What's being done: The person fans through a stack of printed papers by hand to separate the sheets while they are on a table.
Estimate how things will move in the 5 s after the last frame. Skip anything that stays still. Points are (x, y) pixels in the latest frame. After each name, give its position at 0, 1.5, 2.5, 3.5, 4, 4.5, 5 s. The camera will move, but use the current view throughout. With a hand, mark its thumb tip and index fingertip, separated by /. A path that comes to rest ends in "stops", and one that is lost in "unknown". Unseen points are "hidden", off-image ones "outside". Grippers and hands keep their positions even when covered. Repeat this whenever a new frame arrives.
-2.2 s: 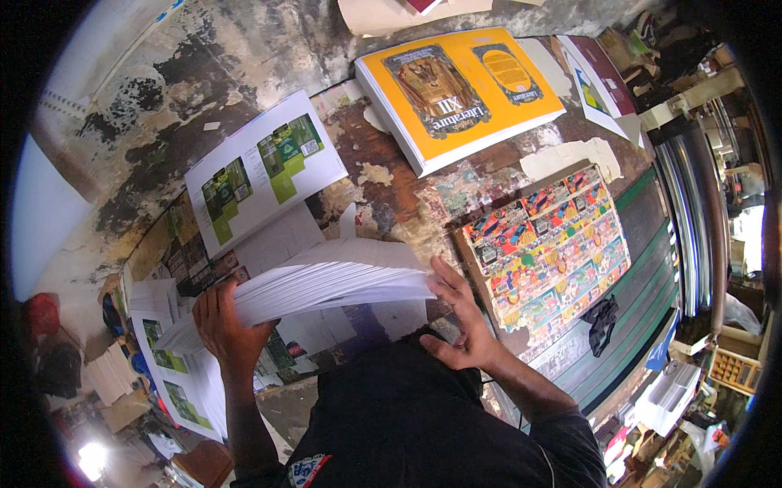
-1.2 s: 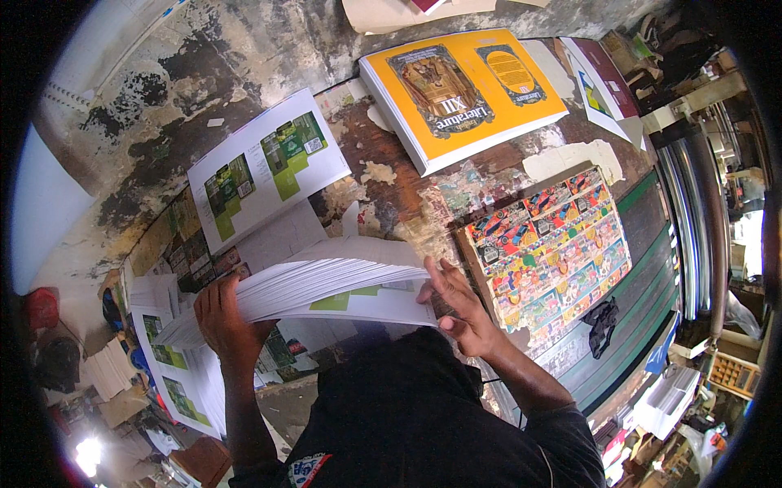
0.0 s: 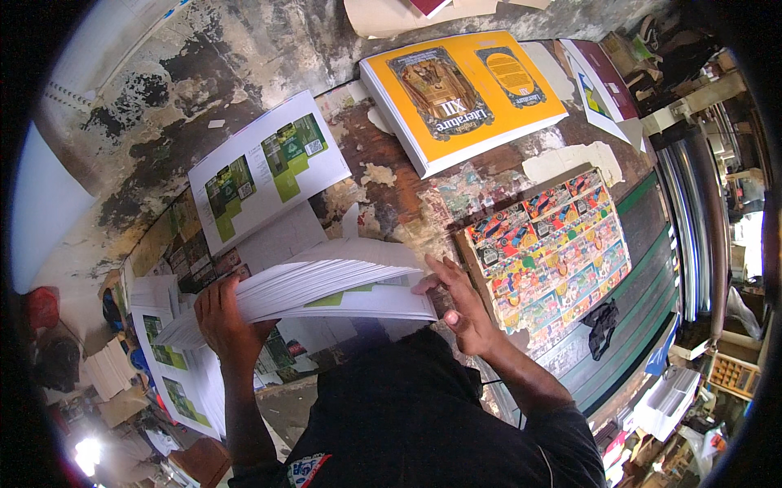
right hand: (448, 315)/(425, 265) (439, 309)/(417, 252) (445, 313)/(415, 263) (439, 312)/(411, 254) (439, 312)/(410, 261) (441, 318)/(409, 272) (436, 304)/(408, 249)

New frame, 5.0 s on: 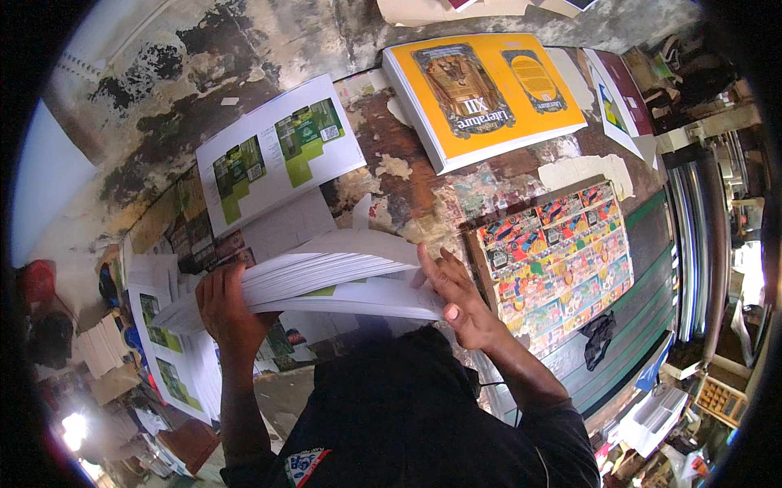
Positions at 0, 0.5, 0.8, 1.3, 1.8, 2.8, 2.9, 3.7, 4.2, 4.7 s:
right hand: (450, 306)/(423, 247) (447, 312)/(420, 254) (449, 312)/(419, 258) (450, 315)/(419, 263) (455, 316)/(418, 267) (442, 322)/(414, 261) (443, 323)/(414, 263) (444, 323)/(411, 255) (438, 330)/(410, 263) (458, 315)/(413, 254)

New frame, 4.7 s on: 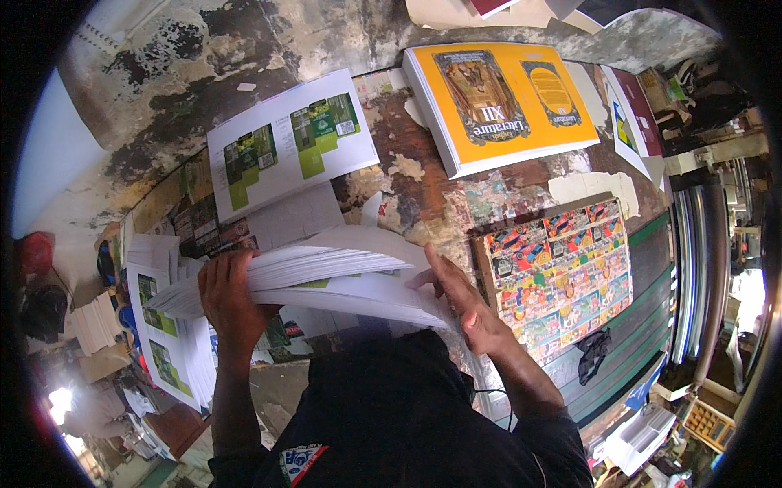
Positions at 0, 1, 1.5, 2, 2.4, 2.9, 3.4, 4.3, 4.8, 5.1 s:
right hand: (465, 320)/(423, 256) (452, 340)/(418, 265) (459, 320)/(419, 247) (453, 338)/(415, 258) (455, 346)/(414, 270) (451, 324)/(413, 248) (439, 339)/(413, 258) (442, 332)/(411, 251) (437, 339)/(411, 261) (449, 341)/(410, 269)

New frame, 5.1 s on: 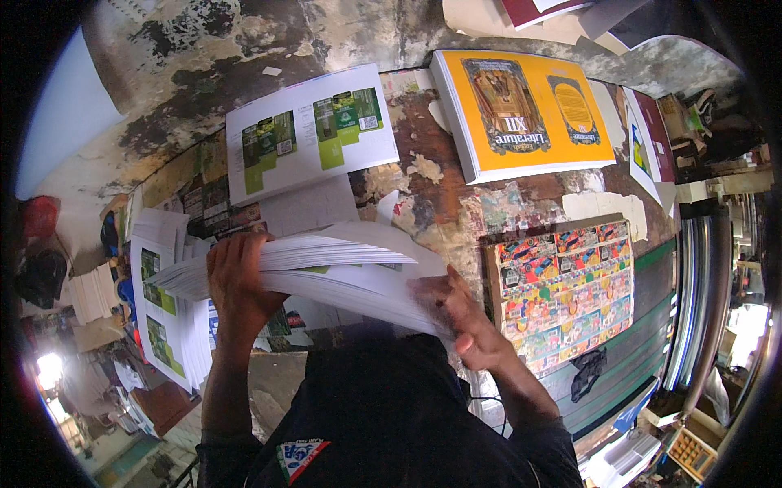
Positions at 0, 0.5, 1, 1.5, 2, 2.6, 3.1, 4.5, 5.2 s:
right hand: (456, 345)/(423, 271) (460, 332)/(424, 251) (454, 341)/(420, 265) (462, 321)/(423, 242) (453, 339)/(419, 253) (449, 343)/(417, 261) (466, 316)/(420, 247) (451, 328)/(415, 242) (448, 337)/(411, 255)

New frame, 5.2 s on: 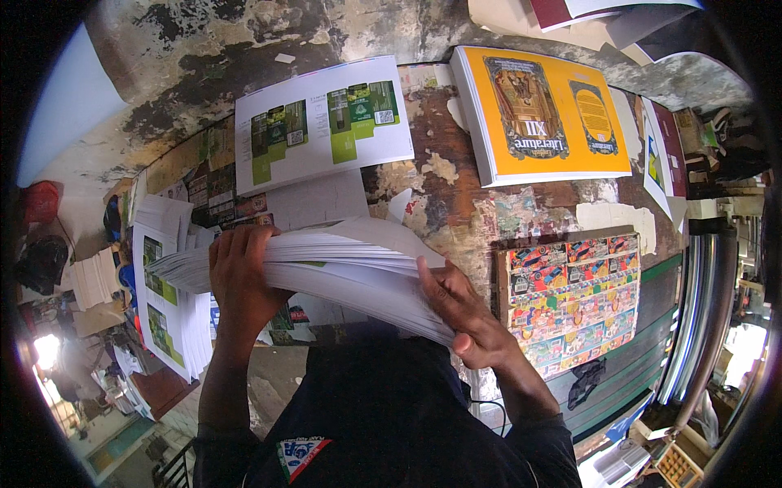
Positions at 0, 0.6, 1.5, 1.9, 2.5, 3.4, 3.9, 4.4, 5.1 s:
right hand: (458, 351)/(424, 262) (461, 352)/(422, 267) (451, 348)/(422, 256) (453, 347)/(420, 257) (466, 336)/(421, 253) (449, 353)/(416, 256) (458, 345)/(417, 257) (451, 343)/(411, 247) (445, 350)/(410, 263)

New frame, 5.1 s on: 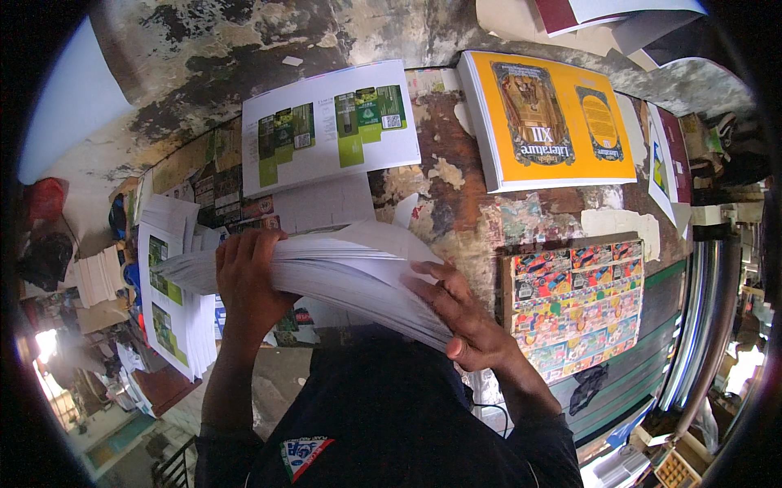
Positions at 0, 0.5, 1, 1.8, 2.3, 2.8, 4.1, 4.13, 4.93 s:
thick stack of green-printed white sheets: (328, 266) (321, 269) (327, 266) (326, 265) (321, 254) (298, 269) (309, 245) (306, 247) (355, 274)
thin batch of green-printed white sheets: hidden hidden hidden hidden (327, 213) (314, 179) (170, 276) (163, 276) (164, 282)
left hand: (300, 274)/(280, 239) (307, 276)/(282, 239) (297, 279)/(283, 240) (298, 276)/(279, 237) (328, 284)/(280, 218) (256, 236)/(248, 192) (210, 289)/(182, 272) (209, 290)/(182, 270) (242, 280)/(275, 279)
right hand: (449, 355)/(415, 269) (460, 324)/(421, 248) (436, 349)/(413, 251) (429, 353)/(409, 261) (383, 329)/(368, 252) (379, 293)/(360, 249) (400, 268)/(395, 228) (399, 269)/(392, 227) (485, 242)/(469, 237)

